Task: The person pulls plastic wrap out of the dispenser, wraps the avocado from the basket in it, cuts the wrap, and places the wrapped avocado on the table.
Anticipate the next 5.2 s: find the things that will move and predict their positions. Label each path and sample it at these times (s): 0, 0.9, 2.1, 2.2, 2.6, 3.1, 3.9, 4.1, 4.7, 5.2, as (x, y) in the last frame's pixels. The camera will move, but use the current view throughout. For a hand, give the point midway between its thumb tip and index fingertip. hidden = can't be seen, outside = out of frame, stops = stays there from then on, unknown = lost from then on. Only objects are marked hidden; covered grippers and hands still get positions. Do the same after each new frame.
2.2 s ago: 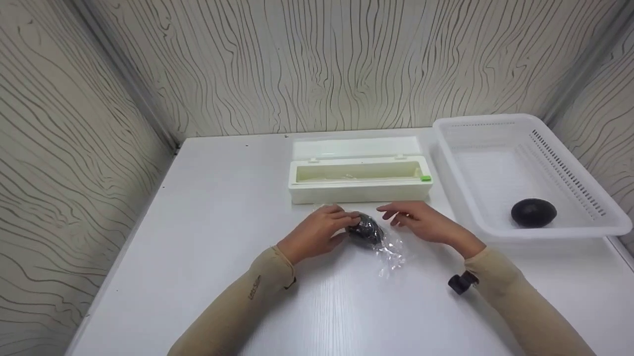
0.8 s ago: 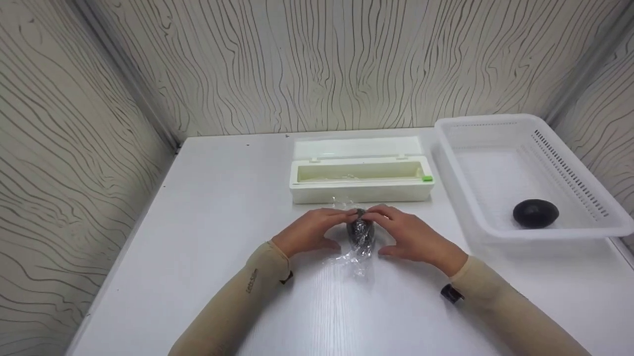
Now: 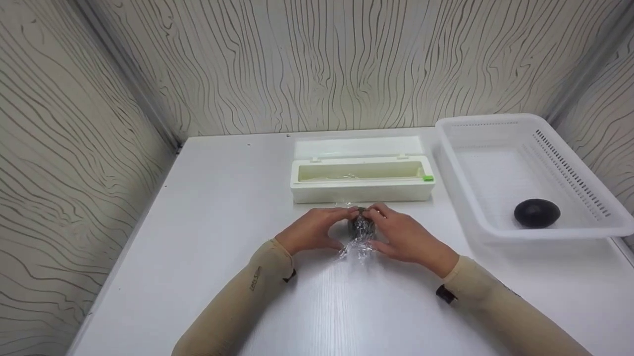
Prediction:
right hand: (373, 239) (371, 241) (373, 237) (373, 236) (371, 232) (371, 232) (373, 230) (374, 230) (375, 223) (386, 217)

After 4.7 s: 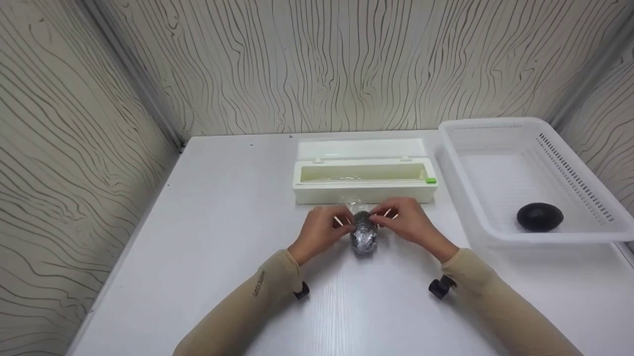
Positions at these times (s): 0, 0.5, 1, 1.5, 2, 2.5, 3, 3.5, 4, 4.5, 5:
right hand: (377, 225) (388, 219) (397, 215) (402, 215) (392, 239) (377, 246) (377, 239) (378, 235) (372, 238) stops

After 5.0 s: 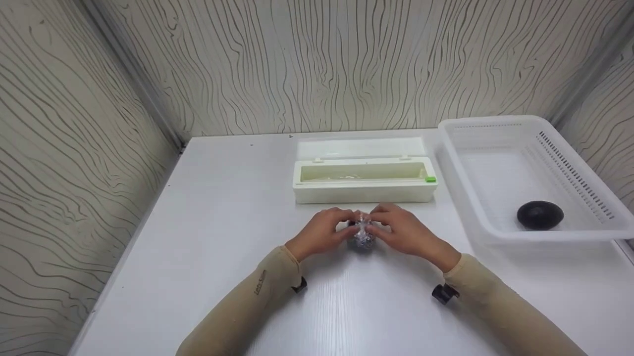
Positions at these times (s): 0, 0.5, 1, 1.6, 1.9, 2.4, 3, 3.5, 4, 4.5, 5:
dark avocado in plastic wrap: (363, 232) (363, 234) (364, 234) (362, 236) (361, 236) (362, 237) (362, 236) (362, 235) (361, 237) (357, 236) (326, 204)
left hand: (368, 233) (369, 230) (371, 235) (370, 237) (367, 240) (369, 240) (374, 241) (376, 242) (375, 243) (371, 242) (341, 212)
right hand: (371, 233) (372, 228) (373, 236) (373, 228) (371, 228) (371, 229) (372, 228) (383, 214) (409, 195) stops

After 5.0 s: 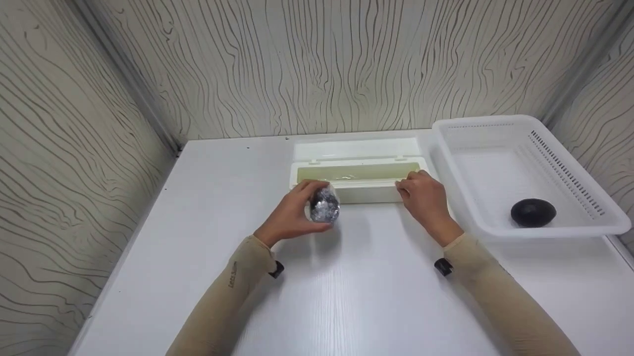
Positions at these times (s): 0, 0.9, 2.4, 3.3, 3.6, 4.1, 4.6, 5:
dark avocado in plastic wrap: (323, 205) (253, 178) (222, 185) (227, 180) stops
left hand: (338, 213) (266, 184) (230, 191) (232, 190) (232, 185) (268, 168) (319, 182) (321, 185)

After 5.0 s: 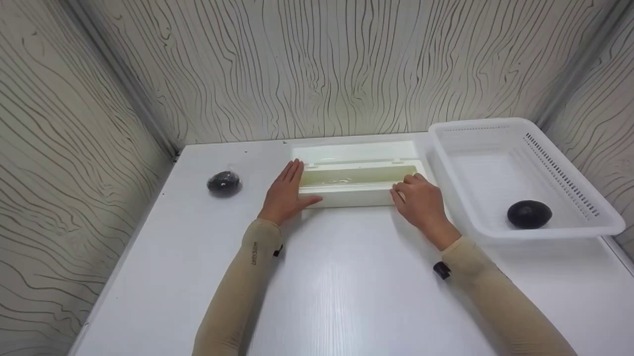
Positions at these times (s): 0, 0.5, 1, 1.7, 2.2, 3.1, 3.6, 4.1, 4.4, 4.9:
right hand: (400, 200) (400, 200) (399, 191) (363, 189) (363, 188) (363, 187) (373, 188) (376, 184) stops

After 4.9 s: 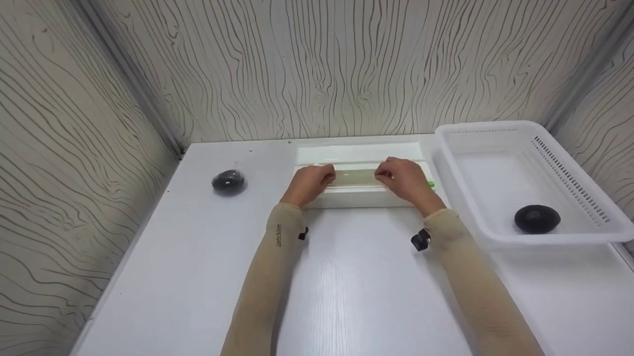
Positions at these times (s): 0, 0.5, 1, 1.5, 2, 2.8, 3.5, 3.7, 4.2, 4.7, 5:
clear plastic wrap sheet: (356, 175) (360, 175) (363, 176) (365, 176) (366, 173) (366, 171) (367, 167) (365, 167) (360, 165) stops
left hand: (342, 188) (341, 187) (345, 190) (355, 190) (354, 185) (354, 177) (353, 174) (347, 185) (335, 175) (334, 171) (333, 170)
right hand: (384, 186) (396, 184) (396, 184) (396, 185) (396, 184) (396, 176) (400, 167) (400, 167) (400, 167) stops

